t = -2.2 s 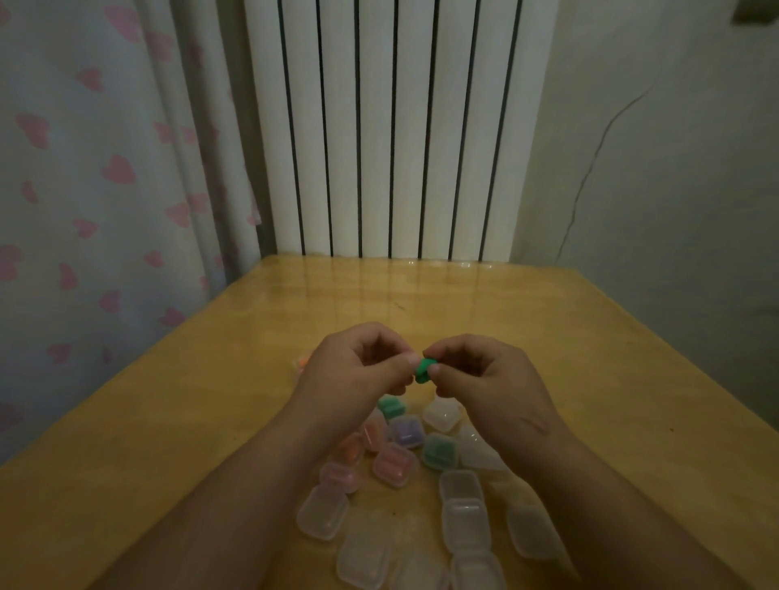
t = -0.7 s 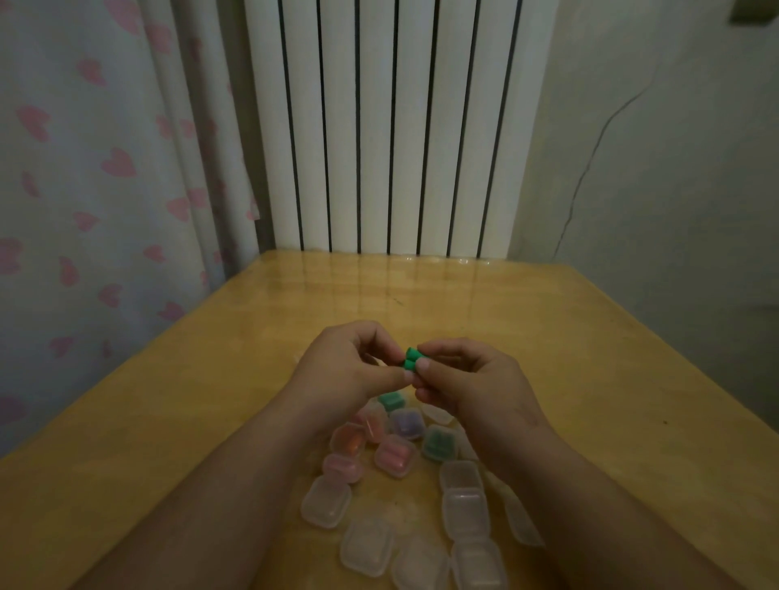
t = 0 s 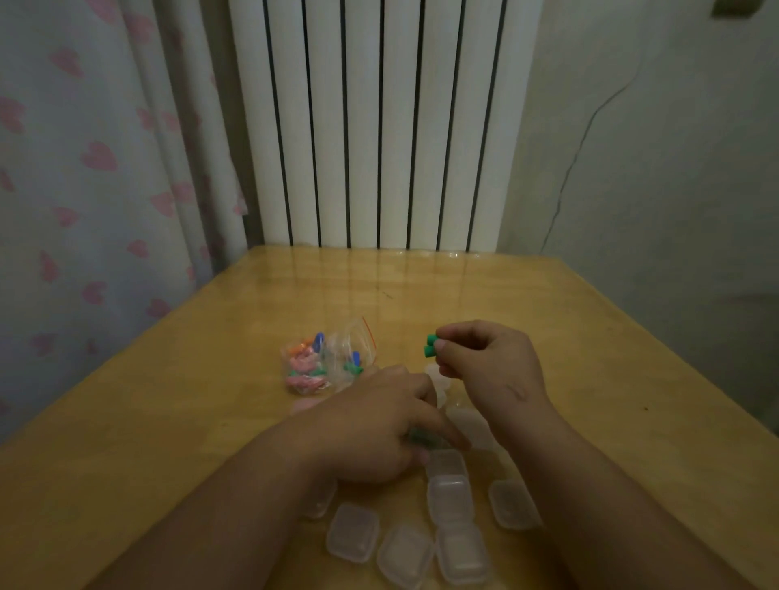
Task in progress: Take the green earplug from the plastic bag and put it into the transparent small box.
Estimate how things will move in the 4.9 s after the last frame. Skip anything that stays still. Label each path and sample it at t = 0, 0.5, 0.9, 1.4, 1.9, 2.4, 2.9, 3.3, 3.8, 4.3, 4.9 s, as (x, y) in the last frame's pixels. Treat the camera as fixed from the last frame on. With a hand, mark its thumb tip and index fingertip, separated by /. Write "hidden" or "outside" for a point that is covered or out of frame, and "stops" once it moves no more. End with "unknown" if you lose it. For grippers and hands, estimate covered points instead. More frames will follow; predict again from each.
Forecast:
pair of green earplugs: (431, 346) (433, 342) (412, 367) (415, 368) (413, 372) (419, 373) (410, 379) (412, 380) (425, 380) (427, 381) (412, 380)
small transparent box: (446, 464) (428, 424) (388, 354) (395, 340) (396, 347) (391, 348) (393, 349) (393, 354) (403, 355) (405, 355) (392, 349)
left hand: (438, 451)/(478, 433) (417, 436)/(430, 397) (396, 356)/(402, 338) (393, 352)/(405, 306) (391, 347)/(396, 325) (414, 373)/(384, 342) (405, 363)/(391, 342) (408, 365)/(402, 306) (412, 365)/(415, 326) (415, 364)/(423, 327) (403, 361)/(393, 345)
right hand: (438, 340)/(436, 332) (441, 338)/(439, 331) (425, 362)/(404, 356) (402, 362)/(404, 355) (411, 354)/(404, 357) (418, 357)/(413, 361) (405, 361)/(395, 367) (404, 365)/(395, 374) (416, 372)/(418, 379) (418, 374)/(416, 379) (405, 358)/(396, 370)

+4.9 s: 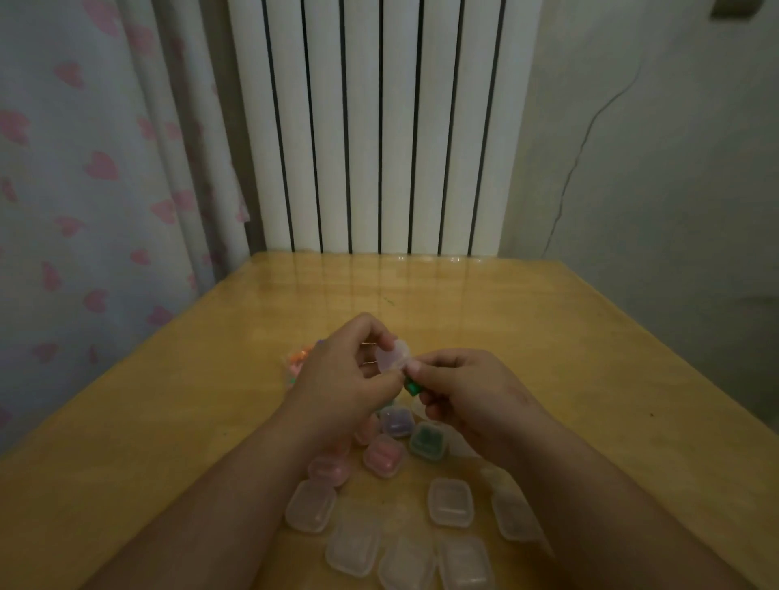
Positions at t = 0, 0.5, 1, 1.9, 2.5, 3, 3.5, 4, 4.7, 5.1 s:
pair of green earplugs: (413, 387) (413, 386) (424, 389) (405, 355) (409, 358) (406, 354) (412, 361) (392, 406) stops
small transparent box: (392, 356) (394, 359) (381, 351) (388, 357) (394, 358) (407, 354) (411, 360) (392, 406) stops
clear plastic bag of colorful earplugs: (299, 362) (299, 362) (299, 362) (299, 362) (299, 362) (299, 362) (299, 362) (299, 362) (324, 360) (314, 358)
left hand: (404, 369)/(393, 353) (408, 367)/(395, 350) (368, 333)/(398, 314) (408, 376)/(406, 335) (406, 383)/(409, 336) (392, 351)/(404, 335) (354, 323)/(368, 311) (304, 333)/(340, 318) (318, 372)/(320, 353) (313, 370)/(320, 353)
right hand: (406, 366)/(397, 377) (405, 370)/(398, 377) (408, 369)/(406, 378) (409, 354)/(415, 348) (418, 354)/(435, 340) (410, 354)/(417, 344) (417, 344)/(420, 349) (411, 356)/(408, 354) (349, 375)/(352, 376) (339, 363)/(336, 369)

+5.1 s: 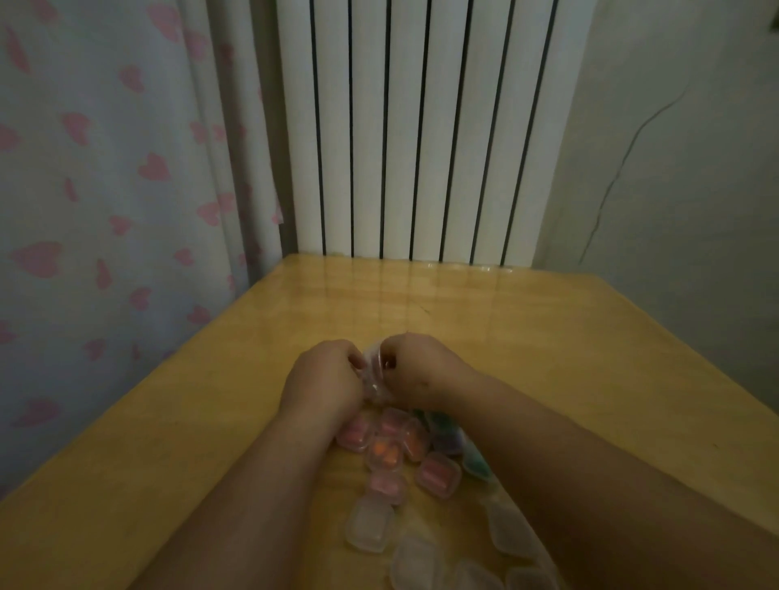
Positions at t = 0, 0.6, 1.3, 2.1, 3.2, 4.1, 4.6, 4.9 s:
pair of green earplugs: hidden hidden (458, 367) (465, 380) (482, 377) (477, 396) (486, 382) (482, 381)
small transparent box: (510, 528) (510, 528) (510, 528) (510, 528) (507, 522) (451, 380) (460, 382) (451, 386)
left hand: (359, 380)/(367, 364) (360, 373)/(364, 364) (450, 369)/(458, 358) (452, 375)/(452, 372) (525, 537)/(520, 492) (455, 406)/(466, 338) (467, 385)/(465, 373) (457, 406)/(473, 362)
right hand: (387, 375)/(385, 381) (378, 383)/(380, 384) (457, 368)/(457, 366) (460, 388)/(464, 362) (489, 366)/(487, 360) (474, 373)/(466, 379) (455, 393)/(470, 371) (457, 387)/(473, 368)

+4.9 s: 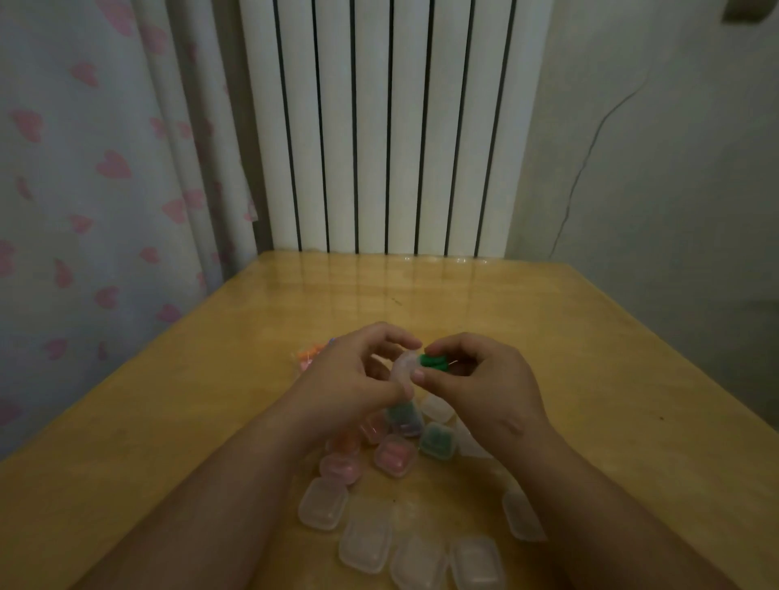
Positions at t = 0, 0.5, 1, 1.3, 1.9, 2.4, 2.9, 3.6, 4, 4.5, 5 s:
pair of green earplugs: (433, 362) (431, 371) (423, 383) (420, 385) (434, 385) (426, 378) (438, 380) (430, 383) (414, 344) (411, 358) (417, 359)
small transparent box: (407, 370) (393, 350) (405, 356) (403, 358) (413, 356) (408, 353) (417, 354) (398, 363) (389, 351) (391, 354) (401, 357)
left hand: (411, 388)/(424, 345) (406, 360)/(399, 336) (411, 368)/(402, 356) (417, 365)/(405, 348) (422, 372)/(421, 325) (415, 365)/(415, 323) (430, 360)/(429, 330) (386, 334)/(408, 305) (385, 331)/(382, 331) (384, 338)/(375, 334) (392, 343)/(378, 336)
right hand: (411, 370)/(425, 351) (438, 356)/(426, 358) (418, 362)/(415, 369) (418, 365)/(410, 372) (425, 368)/(423, 380) (417, 369)/(413, 377) (429, 370)/(427, 378) (421, 370)/(413, 374) (416, 344)/(414, 330) (413, 352)/(411, 347) (424, 342)/(430, 333)

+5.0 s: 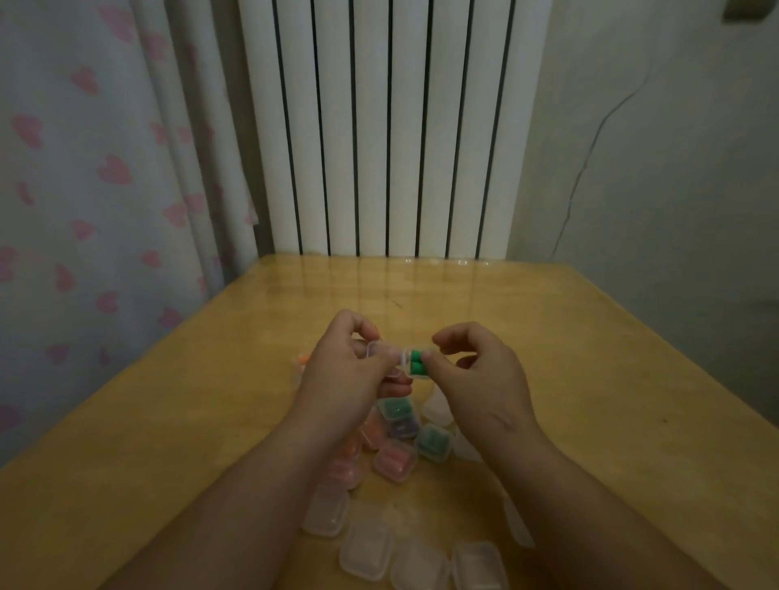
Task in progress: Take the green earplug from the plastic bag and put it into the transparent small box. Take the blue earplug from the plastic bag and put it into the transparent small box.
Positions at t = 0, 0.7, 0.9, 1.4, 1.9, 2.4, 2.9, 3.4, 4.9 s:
pair of green earplugs: (417, 362) (413, 358) (418, 374) (399, 432) stops
small transparent box: (402, 360) (413, 358) (420, 373) (399, 432) stops
pair of blue earplugs: hidden hidden hidden (354, 366) (354, 366) hidden hidden hidden (407, 357)
clear plastic bag of colorful earplugs: (302, 362) (302, 362) (302, 362) (302, 362) (348, 355) (331, 355) (329, 356) (330, 358) (355, 348)
left hand: (392, 347)/(378, 340) (407, 359)/(406, 328) (372, 336)/(387, 319) (332, 358)/(366, 322) (326, 347)/(346, 336) (334, 345)/(317, 306) (332, 350)/(316, 305) (332, 347)/(315, 308) (361, 335)/(374, 326)
right hand: (424, 345)/(431, 336) (422, 339)/(416, 342) (421, 362)/(419, 361) (406, 391)/(417, 384) (401, 353)/(377, 343) (358, 366)/(361, 367) (349, 381)/(363, 380) (355, 362)/(357, 364) (411, 359)/(407, 352)

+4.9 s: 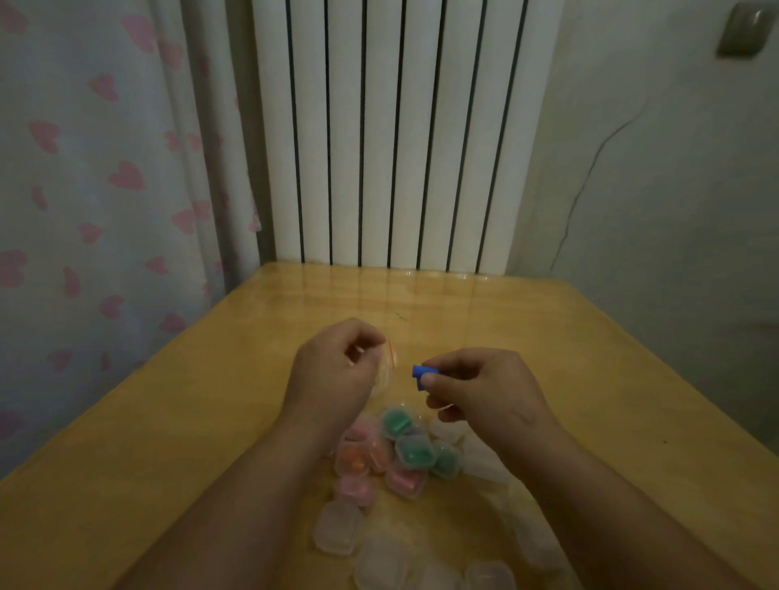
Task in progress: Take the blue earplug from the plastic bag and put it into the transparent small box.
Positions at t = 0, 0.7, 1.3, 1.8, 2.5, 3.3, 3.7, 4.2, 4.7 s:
pair of blue earplugs: (424, 376) (457, 388) (481, 380) (484, 371) (448, 403) (444, 403) (446, 400) (435, 411) (445, 408)
small transparent box: (447, 428) (447, 428) (447, 428) (438, 397) (421, 371) (427, 376) (418, 383) (416, 380) (424, 379)
clear plastic bag of colorful earplugs: (376, 367) (367, 374) (360, 380) stops
left hand: (374, 350)/(387, 342) (410, 377)/(422, 374) (448, 423)/(469, 419) (435, 399)/(457, 365) (421, 390)/(427, 332) (440, 381)/(425, 358) (429, 391)/(419, 371) (431, 388)/(411, 383) (435, 394)/(426, 367)
right hand: (424, 376)/(420, 369) (451, 383)/(446, 376) (479, 372)/(474, 369) (482, 358)/(477, 353) (441, 361)/(427, 390) (442, 382)/(433, 381) (447, 382)/(432, 384) (426, 388)/(417, 397) (437, 402)/(432, 407)

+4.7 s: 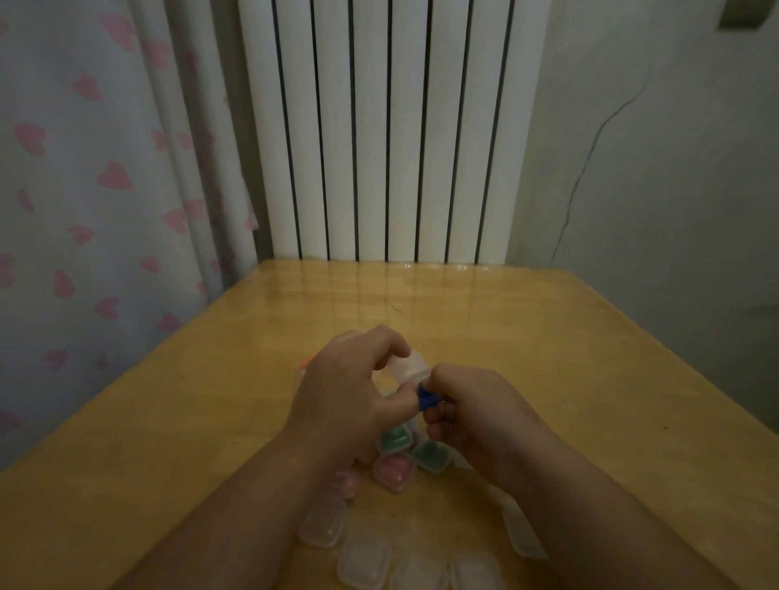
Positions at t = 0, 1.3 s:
pair of blue earplugs: (427, 397) (440, 377)
small transparent box: (410, 369) (390, 367)
left hand: (418, 382)/(410, 356) (413, 381)/(423, 342)
right hand: (423, 391)/(417, 396) (440, 355)/(446, 353)

